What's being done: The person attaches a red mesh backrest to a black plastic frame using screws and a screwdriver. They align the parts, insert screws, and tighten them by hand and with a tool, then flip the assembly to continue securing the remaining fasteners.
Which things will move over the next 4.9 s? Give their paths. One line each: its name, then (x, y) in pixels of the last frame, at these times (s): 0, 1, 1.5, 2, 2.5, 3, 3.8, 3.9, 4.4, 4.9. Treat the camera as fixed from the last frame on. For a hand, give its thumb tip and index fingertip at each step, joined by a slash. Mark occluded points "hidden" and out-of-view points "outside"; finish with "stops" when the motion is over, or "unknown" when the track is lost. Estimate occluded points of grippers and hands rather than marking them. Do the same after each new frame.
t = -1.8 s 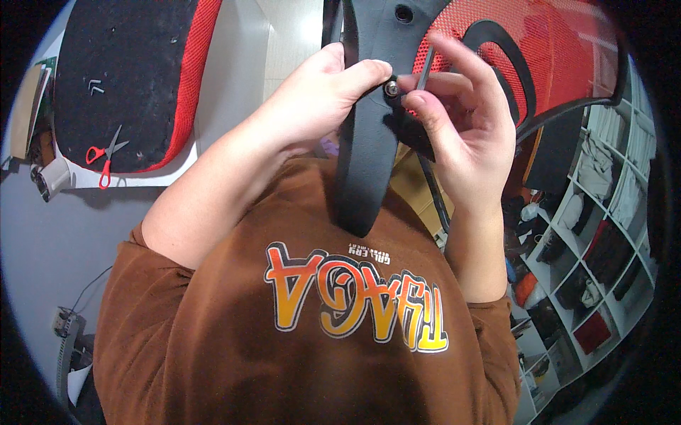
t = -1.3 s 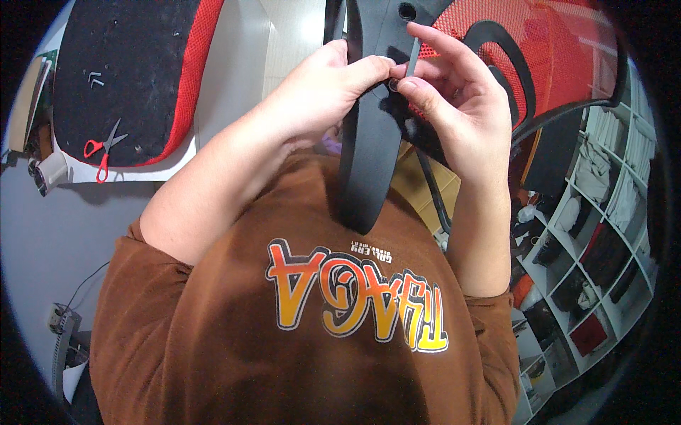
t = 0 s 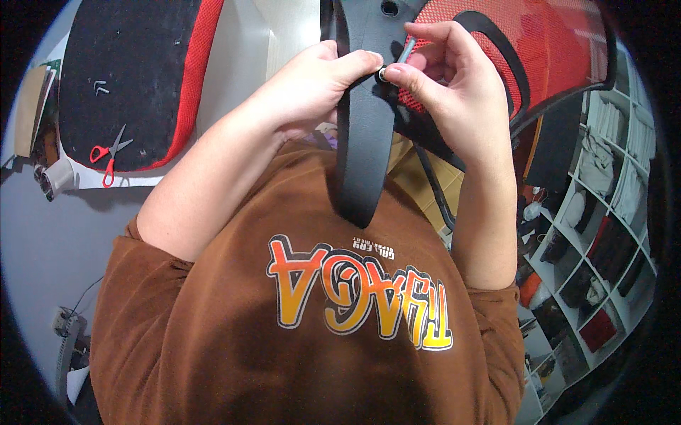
red mesh chair backrest: (516, 42) (500, 55) (486, 57) (509, 34) (508, 34) (512, 44) (528, 44) (527, 43) (523, 35) (522, 32)
black plastic armrest: (369, 106) (349, 89) (342, 93) (366, 97) (370, 111) (372, 119) (376, 119) (376, 119) (378, 121) (383, 118)
metal hex key: (406, 51) (427, 64) (384, 35) (470, 63) hidden hidden hidden hidden hidden hidden
silver bolt with washer: (384, 74) (357, 61) (350, 64) (381, 76) (386, 85) (386, 98) (391, 98) (390, 97) (394, 98) (399, 98)
silver bolt with washer: hidden hidden hidden hidden hidden hidden (450, 23) (452, 18) (402, 20) (397, 21)
left hand: (382, 55)/(384, 72) (351, 38)/(351, 54) (343, 45)/(347, 57) (377, 60)/(378, 73) (380, 67)/(376, 73) (368, 21)/(383, 37) (383, 22)/(392, 30) (381, 22)/(391, 30) (380, 21)/(392, 32) (385, 20)/(396, 34)
right hand: (389, 70)/(407, 36) (431, 73)/(430, 54) (395, 46)/(395, 39) (476, 48)/(462, 34) (385, 32)/(391, 44) (387, 42)/(393, 53) (453, 26)/(447, 8) (453, 18)/(449, 1) (403, 26)/(413, 18) (407, 28)/(409, 18)

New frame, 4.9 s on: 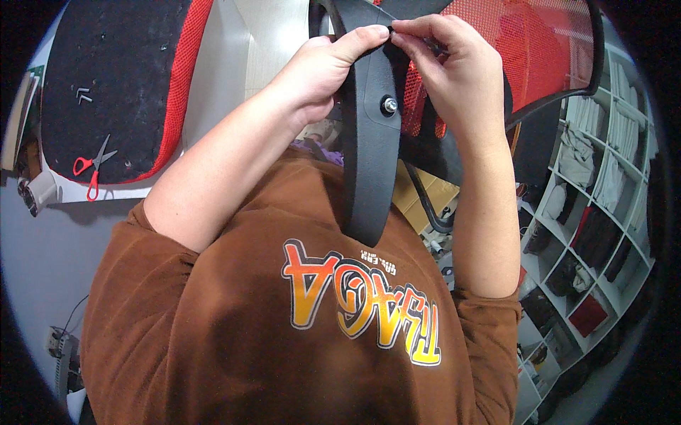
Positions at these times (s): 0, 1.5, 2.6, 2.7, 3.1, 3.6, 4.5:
red mesh chair backrest: (511, 42) (501, 48) (485, 42) (484, 46) (477, 52) (482, 39) (510, 56)
black plastic armrest: (373, 125) (369, 126) (345, 114) (345, 114) (347, 116) (355, 123) (374, 125)
silver bolt with washer: (389, 105) (381, 103) (354, 95) (355, 92) (356, 94) (366, 102) (390, 107)
silver bolt with washer: (392, 31) (379, 30) (355, 28) (358, 28) (362, 27) (368, 32) (402, 41)
left hand: (379, 29)/(387, 42) (366, 29)/(381, 39) (345, 22)/(357, 34) (349, 24)/(364, 35) (353, 22)/(367, 36) (352, 28)/(365, 38) (384, 31)/(393, 42)
right hand: (400, 37)/(403, 28) (384, 37)/(387, 33) (404, 144)/(443, 114) (385, 161)/(422, 120) (419, 137)/(427, 104) (387, 47)/(386, 20) (405, 48)/(414, 33)

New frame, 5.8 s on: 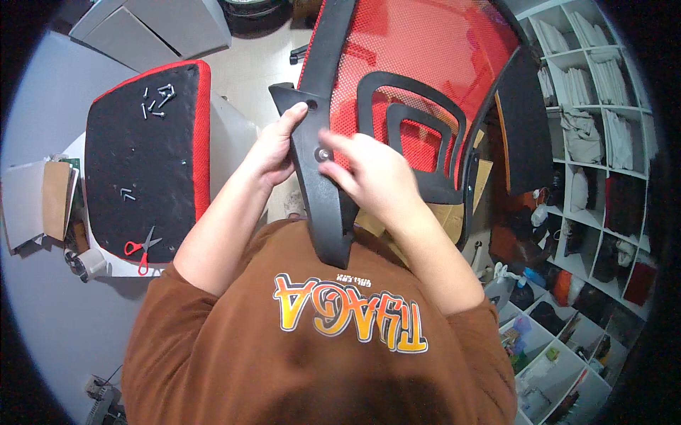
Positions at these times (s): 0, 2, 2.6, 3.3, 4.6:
red mesh chair backrest: (420, 74) outside (514, 105) (480, 253) (381, 114)
black plastic armrest: (321, 175) (273, 182) (259, 169) (253, 152) (272, 174)
left hand: (300, 105)/(318, 111) (266, 119)/(249, 88) (264, 115)/(280, 80) (265, 147)/(256, 106) (280, 196)/(255, 178)
right hand: (336, 166)/(342, 143) (511, 134)/(484, 121) (569, 239)/(556, 222) (553, 304)/(570, 279) (352, 121)/(356, 122)

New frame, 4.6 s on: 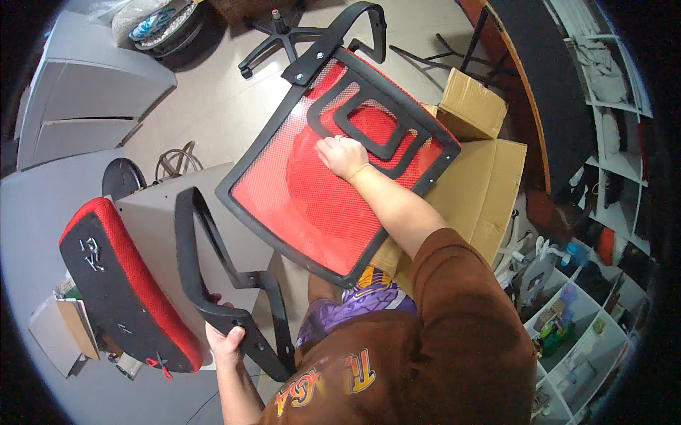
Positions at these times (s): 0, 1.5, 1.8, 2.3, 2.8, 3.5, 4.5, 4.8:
red mesh chair backrest: (335, 170) (375, 193) (450, 235) (450, 235) (450, 235) (359, 190) (340, 185) (330, 193)
black plastic armrest: (229, 292) (488, 161) (416, 160) (412, 169) (424, 239) (457, 223) (433, 163) (427, 163)
open cardboard box: (463, 181) (463, 181) (443, 206) (428, 284) (491, 324) stops
left hand: (241, 328)/(217, 296) (493, 232)/(459, 139) (373, 245)/(360, 165) (375, 255)/(367, 187) (402, 292)/(416, 250) (354, 274)/(361, 239) (328, 286)/(335, 262) (319, 283)/(329, 265)
right hand: (319, 150)/(325, 150) (319, 222)/(324, 213) (384, 257)/(403, 249) (396, 323)/(397, 322) (450, 246)/(452, 225) (460, 233)/(456, 233) (454, 139)/(442, 149) (430, 139)/(436, 144)

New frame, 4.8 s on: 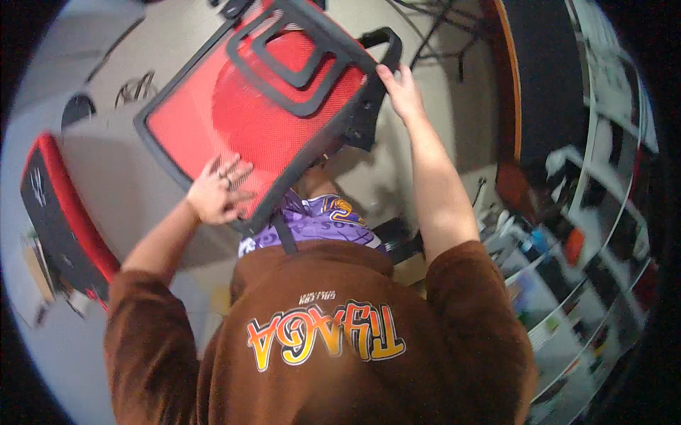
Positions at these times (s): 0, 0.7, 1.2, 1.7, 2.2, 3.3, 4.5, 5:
red mesh chair backrest: (255, 112) (237, 112) (246, 121) (255, 101) (245, 88) (244, 80) (226, 105) (226, 105)
black plastic armrest: (375, 93) (354, 114) (330, 153) (323, 143) (321, 154) (247, 175) (276, 165) (280, 172)
left hand: (238, 209)/(251, 191) (187, 191)/(187, 192) (166, 183)/(155, 189) (311, 160)/(324, 153) (299, 148)/(299, 140) (217, 157)/(224, 155) (242, 148)/(255, 143) (248, 158)/(263, 152)
right hand: (379, 66)/(392, 78) (371, 83)/(371, 104) (354, 124)/(352, 140) (366, 114)/(352, 138) (346, 153)/(338, 157) (329, 84)/(330, 62) (262, 90)/(264, 89) (260, 96)/(269, 92)

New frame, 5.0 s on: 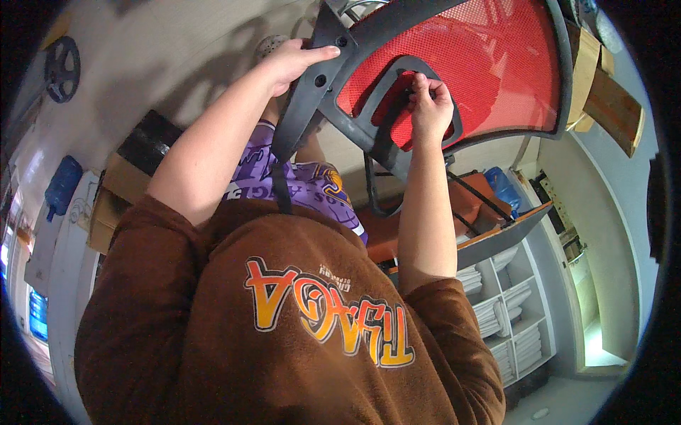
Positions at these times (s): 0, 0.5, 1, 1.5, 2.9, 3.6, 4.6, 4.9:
black plastic armrest: (311, 87) (315, 97) (313, 94) (318, 94) stops
silver bolt with washer: hidden hidden hidden (413, 63) (380, 38) (351, 42) (362, 38) (352, 40)
left hand: (338, 50)/(327, 53) (336, 55)/(334, 67) (338, 51)/(334, 62) (344, 52)/(341, 64) (343, 54)/(339, 62) stops
right hand: (417, 75)/(418, 84) (420, 72)/(418, 81) (419, 70)/(419, 71) (422, 61)/(416, 46) (378, 39)/(386, 37) (351, 44)/(360, 39) (366, 39)/(368, 36) (354, 41)/(357, 39)

